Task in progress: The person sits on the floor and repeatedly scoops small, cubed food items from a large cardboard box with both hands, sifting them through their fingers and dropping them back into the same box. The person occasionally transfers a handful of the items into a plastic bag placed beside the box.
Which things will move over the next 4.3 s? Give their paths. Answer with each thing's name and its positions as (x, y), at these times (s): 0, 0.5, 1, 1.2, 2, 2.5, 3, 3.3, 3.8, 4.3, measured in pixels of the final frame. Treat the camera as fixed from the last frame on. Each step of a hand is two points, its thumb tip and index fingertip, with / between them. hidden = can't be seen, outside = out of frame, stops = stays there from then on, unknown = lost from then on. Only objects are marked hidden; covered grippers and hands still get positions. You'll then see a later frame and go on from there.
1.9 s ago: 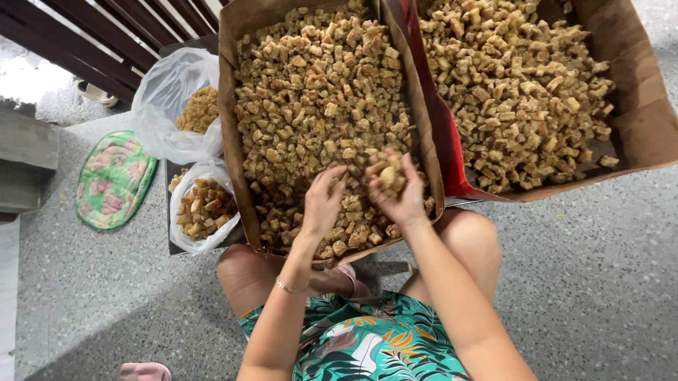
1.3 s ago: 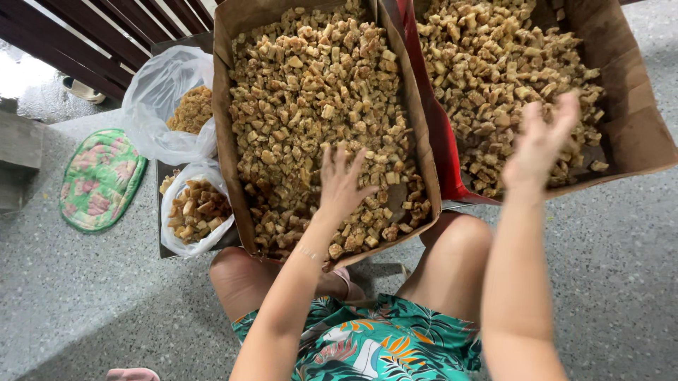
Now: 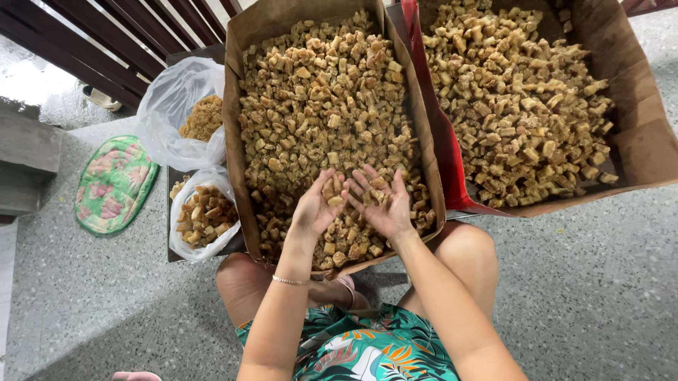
handful of fried food cubes: (377, 194) (373, 195) (374, 193) (380, 193) (391, 179) (389, 184) (372, 192) (376, 190) (391, 190) (392, 189)
left hand: (322, 174)/(335, 168) (345, 169)/(355, 154) (356, 170)/(364, 153) (379, 203)/(386, 184) (330, 184)/(329, 168) (336, 186)/(334, 167) (363, 192)/(373, 169) (330, 176)/(348, 158) (304, 164)/(282, 146) (308, 200)/(311, 192)
right hand: (401, 169)/(364, 165) (399, 169)/(360, 165) (406, 166)/(363, 162) (409, 166)/(365, 164) (398, 166)/(392, 152) (398, 169)/(390, 158) (394, 168)/(366, 170) (396, 169)/(372, 166) (412, 170)/(390, 162) (413, 174)/(390, 165)

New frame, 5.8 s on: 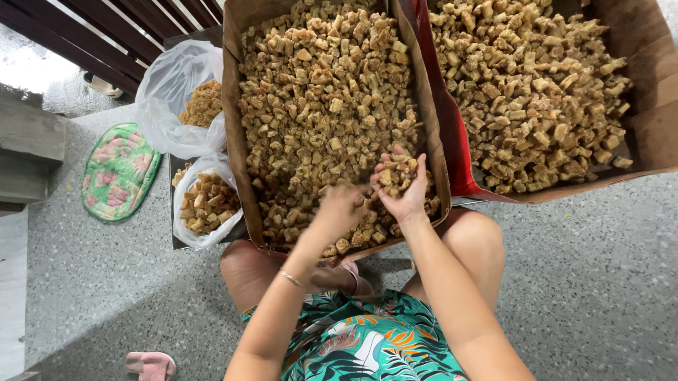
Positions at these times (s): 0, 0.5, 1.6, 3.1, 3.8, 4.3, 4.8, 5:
handful of fried food cubes: hidden hidden hidden hidden (395, 182) (385, 179) (379, 176) (376, 174)
left hand: (360, 207)/(363, 189) (325, 179)/(330, 177) (331, 190)/(323, 174) (344, 205)/(359, 190) (348, 246)/(333, 208) (335, 213)/(331, 193) (365, 148)/(371, 148) (358, 138)/(368, 138)
right hand: (423, 154)/(398, 147) (416, 156)/(385, 146) (411, 152)/(390, 147) (376, 166)/(368, 168) (401, 158)/(395, 161) (392, 156)/(384, 161) (405, 151)/(372, 145) (407, 151)/(371, 144)

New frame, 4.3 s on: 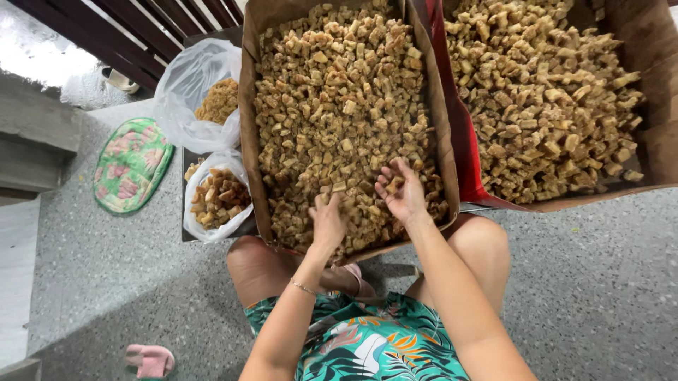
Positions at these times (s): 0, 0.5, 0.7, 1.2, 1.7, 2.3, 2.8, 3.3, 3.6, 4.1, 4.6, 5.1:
handful of fried food cubes: (395, 183) (390, 180) (387, 177) (386, 178) (395, 184) (411, 174) (400, 176) (394, 181) (399, 182) (495, 140) hidden hidden
left hand: (343, 215)/(340, 195) (378, 151)/(383, 151) (371, 141)/(381, 141) (359, 141)/(371, 138) (378, 177)/(385, 166) (384, 221)/(388, 201) (335, 211)/(340, 207) (376, 158)/(380, 148) (356, 176)/(357, 165) (360, 259)/(344, 215) (359, 249)/(349, 214) (351, 242)/(349, 212)
right hand: (402, 161)/(395, 165) (416, 156)/(384, 149) (419, 156)/(383, 148) (420, 156)/(385, 147) (420, 156)/(386, 151) (450, 153)/(412, 138) (439, 152)/(400, 142) (416, 157)/(389, 151) (416, 159)/(401, 156) (536, 122)/(505, 123) (524, 87)/(516, 90) (390, 169)/(389, 167)

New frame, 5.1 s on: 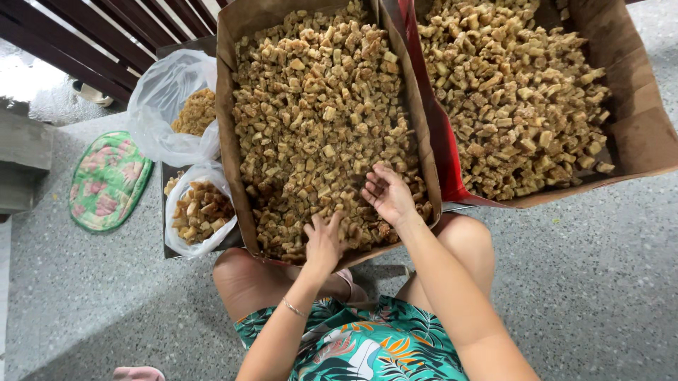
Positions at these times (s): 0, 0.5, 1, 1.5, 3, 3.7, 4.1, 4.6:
handful of fried food cubes: hidden (371, 177) (377, 178) (378, 189) (378, 182) (426, 164) (465, 151) (455, 148)
left hand: (344, 244)/(341, 214) (356, 163)/(362, 161) (363, 164)/(366, 157) (376, 186)/(375, 165) (368, 170)/(371, 152) (414, 224)/(424, 213) (386, 208)/(384, 189) (420, 212)/(417, 180)
right hand: (380, 170)/(378, 168) (399, 157)/(371, 158) (395, 162)/(366, 156) (393, 160)/(364, 167) (399, 160)/(371, 157) (448, 146)/(435, 137) (488, 134)/(475, 125) (479, 127)/(464, 118)

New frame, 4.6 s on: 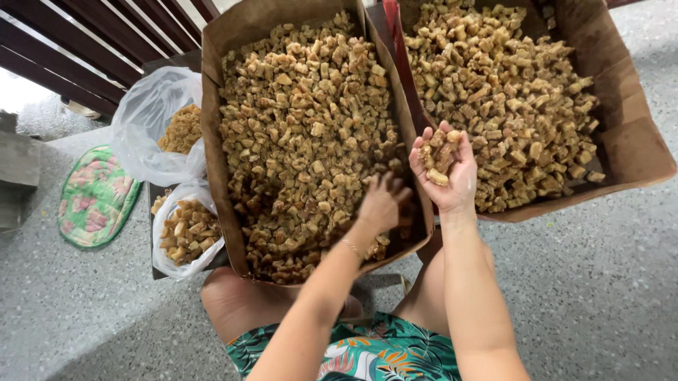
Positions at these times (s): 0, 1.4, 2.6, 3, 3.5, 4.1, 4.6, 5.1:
handful of fried food cubes: (440, 155) (369, 185) (352, 193) (365, 185) (373, 182) (364, 199) (361, 195) (399, 172)
left hand: (408, 218)/(405, 186) (308, 200)/(308, 186) (330, 178)/(327, 154) (322, 192)/(325, 171) (322, 229)/(321, 216) (353, 211)/(368, 177) (328, 211)/(332, 194) (302, 213)/(283, 189)
right hand: (463, 132)/(447, 124) (389, 165)/(369, 162) (383, 166)/(345, 166) (390, 162)/(357, 163) (399, 164)/(375, 157) (382, 174)/(361, 175) (382, 175)/(357, 170) (419, 151)/(398, 154)

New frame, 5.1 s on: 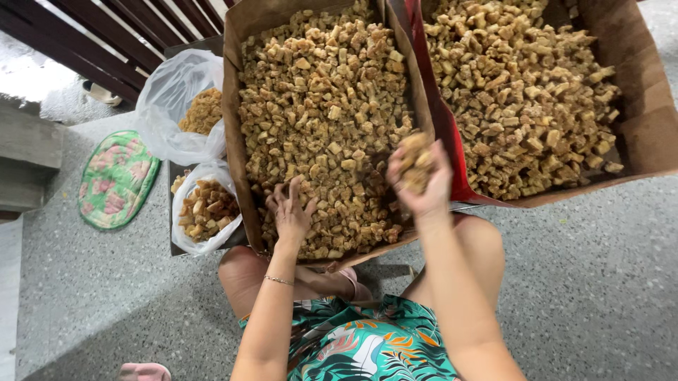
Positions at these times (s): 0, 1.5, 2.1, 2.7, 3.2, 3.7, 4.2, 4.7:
handful of fried food cubes: hidden (371, 183) (371, 182) (368, 181) (374, 187) (371, 186) (444, 154) hidden
left hand: (317, 204)/(298, 179) (362, 163)/(366, 152) (344, 166)/(343, 154) (324, 211)/(325, 197) (363, 177)/(369, 163) (344, 181)/(349, 162) (288, 214)/(282, 194) (276, 172)/(250, 154)
right hand: (436, 143)/(415, 145) (389, 165)/(360, 164) (396, 164)/(366, 161) (385, 169)/(365, 159) (386, 170)/(364, 166) (389, 168)/(368, 162) (473, 132)/(449, 130) (561, 101)/(587, 81)

